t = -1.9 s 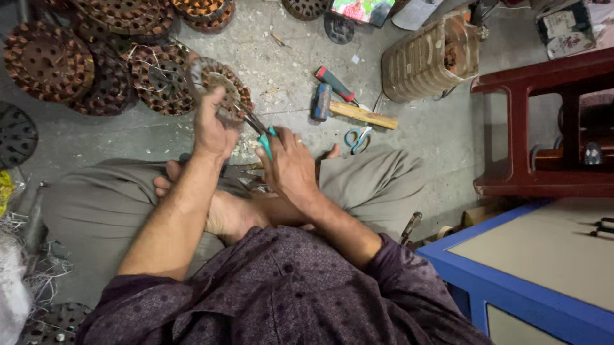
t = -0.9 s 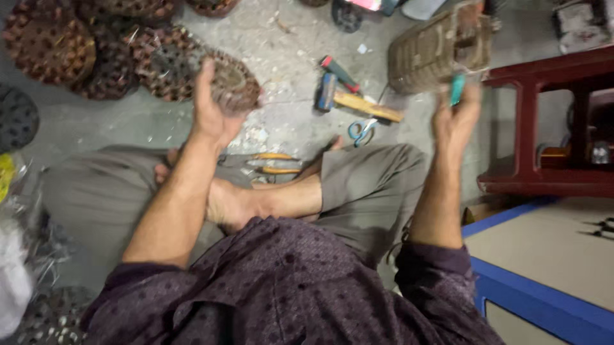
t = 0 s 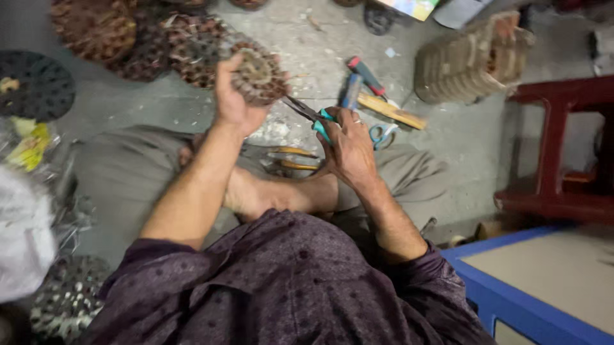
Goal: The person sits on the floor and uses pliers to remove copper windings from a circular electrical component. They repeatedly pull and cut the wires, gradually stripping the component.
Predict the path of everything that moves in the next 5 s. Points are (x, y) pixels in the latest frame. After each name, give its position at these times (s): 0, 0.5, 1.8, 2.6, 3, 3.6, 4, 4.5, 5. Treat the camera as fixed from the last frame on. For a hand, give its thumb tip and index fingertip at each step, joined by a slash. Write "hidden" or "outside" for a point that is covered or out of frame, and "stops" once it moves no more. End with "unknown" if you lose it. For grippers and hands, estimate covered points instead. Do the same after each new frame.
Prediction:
teal-handled needle-nose pliers: (319, 119) (312, 113) (291, 121) (508, 97) (477, 95) (315, 113) (311, 123) (298, 125) (302, 119)
left hand: (233, 56)/(262, 52) (241, 59)/(267, 52) (247, 64)/(264, 49) (244, 56)/(265, 52) (228, 49)/(271, 49) (233, 50)/(267, 48) (249, 60)/(268, 48) (240, 53)/(266, 56) (251, 64)/(264, 42)
right hand: (319, 138)/(322, 123) (321, 131)/(316, 113) (286, 132)/(299, 129) (495, 101)/(500, 93) (468, 110)/(477, 102) (323, 130)/(319, 112) (314, 138)/(319, 129) (293, 138)/(298, 130) (297, 130)/(303, 138)

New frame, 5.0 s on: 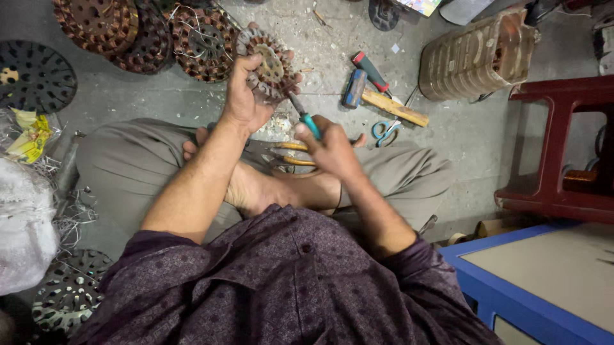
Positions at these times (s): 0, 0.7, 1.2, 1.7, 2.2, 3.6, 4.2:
round stator with partly stripped copper windings: (267, 65) (286, 77) (268, 73) stops
teal-handled needle-nose pliers: (305, 116) (315, 137) (528, 83) (410, 103) (321, 112) (309, 126) (306, 121)
left hand: (255, 58)/(268, 37) (267, 67)/(290, 38) (237, 44)/(273, 43) (246, 49)/(274, 53) (260, 55)/(276, 35) (257, 60)/(265, 37) (262, 67)/(258, 27)
right hand: (300, 127)/(305, 135) (334, 134)/(328, 151) (509, 93)/(516, 86) (408, 124)/(412, 112) (328, 128)/(326, 112) (298, 141)/(302, 131) (294, 131)/(305, 130)

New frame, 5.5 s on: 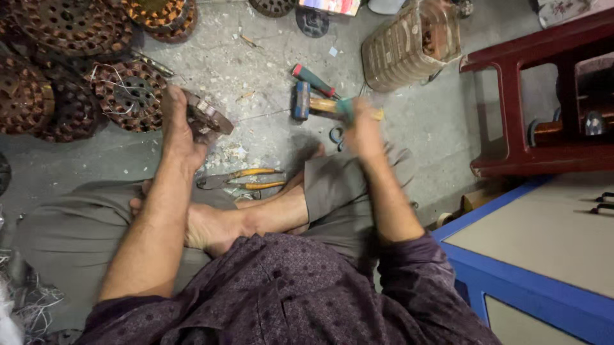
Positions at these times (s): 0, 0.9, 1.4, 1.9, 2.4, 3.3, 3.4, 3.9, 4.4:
round stator with partly stripped copper windings: (205, 112) (209, 98) (205, 99) (212, 93) (213, 90) (214, 93) (214, 94) (212, 94) (208, 90)
teal-handled needle-nose pliers: (345, 107) (295, 130) stops
yellow-handled cutting pliers: (244, 179) (244, 179) (242, 169) (259, 126) (250, 121) (253, 126) (252, 126) (250, 121) (253, 120)
left hand: (172, 91)/(185, 87) (212, 106)/(193, 86) (209, 102)/(194, 85) (218, 102)/(208, 82) (219, 100)/(211, 79) (215, 104)/(211, 84) (214, 104)/(211, 84) (210, 104)/(207, 81) (209, 102)/(200, 78)
right hand: (340, 119)/(355, 105) (258, 176)/(253, 164) (252, 183)/(254, 169) (252, 138)/(253, 139) (253, 139)/(247, 129) (235, 140)/(253, 134) (234, 140)/(255, 135) (231, 132)/(248, 129) (239, 122)/(256, 126)

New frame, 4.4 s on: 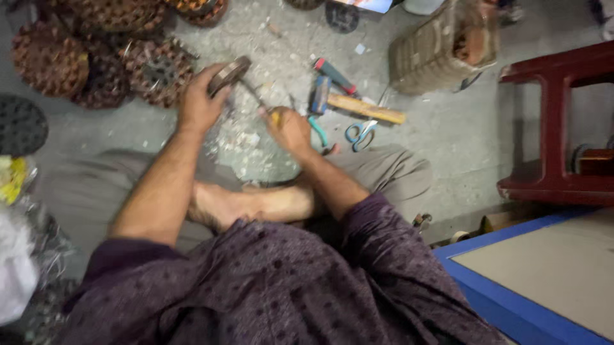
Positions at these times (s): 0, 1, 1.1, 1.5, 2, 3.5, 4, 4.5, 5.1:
round stator with partly stripped copper windings: (228, 76) (237, 75) (237, 75) (238, 75) (237, 71) (234, 78) (240, 77) stops
left hand: (228, 88)/(222, 63) (234, 87)/(234, 65) (234, 87)/(234, 67) (230, 87)/(230, 66) (233, 85)/(229, 61) (233, 89)/(227, 69) (238, 88)/(236, 71) (241, 94)/(239, 71) (236, 94)/(238, 73)
right hand: (256, 111)/(273, 118) (262, 116)/(274, 108) (260, 114)/(271, 103) (250, 112)/(270, 115) (259, 110)/(271, 116) (251, 115)/(271, 113) (267, 124)/(267, 112) (268, 126)/(273, 121) (254, 120)/(272, 123)

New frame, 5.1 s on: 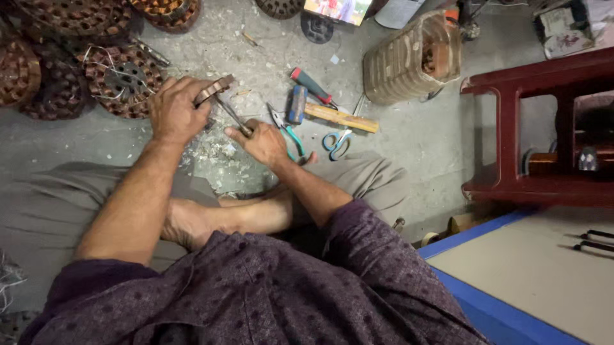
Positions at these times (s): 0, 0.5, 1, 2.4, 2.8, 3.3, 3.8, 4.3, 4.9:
right hand: (226, 132)/(246, 134) (230, 126)/(252, 128) (240, 134)/(238, 124) (227, 125)/(251, 127) (239, 135)/(242, 129) (239, 136)/(237, 124) (226, 132)/(243, 129) (229, 126)/(251, 124) (239, 137)/(242, 129)

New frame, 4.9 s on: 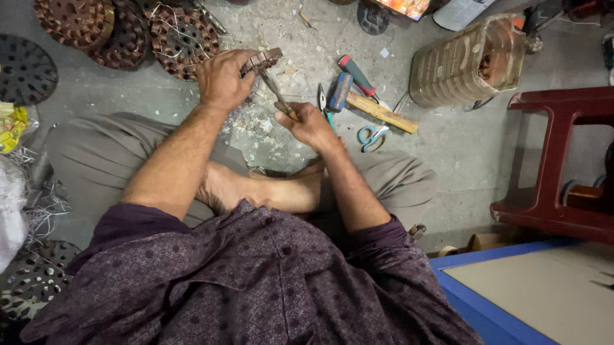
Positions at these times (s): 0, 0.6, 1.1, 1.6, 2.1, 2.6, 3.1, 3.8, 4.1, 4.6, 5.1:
right hand: (276, 116)/(280, 108) (261, 111)/(281, 105) (266, 105)/(283, 104) (278, 115)/(280, 112) (277, 112)/(280, 103) (267, 105)/(284, 112) (276, 102)/(295, 113) (282, 110)/(282, 100) (282, 107)/(289, 97) (272, 98)/(289, 105) (274, 100)/(287, 109)

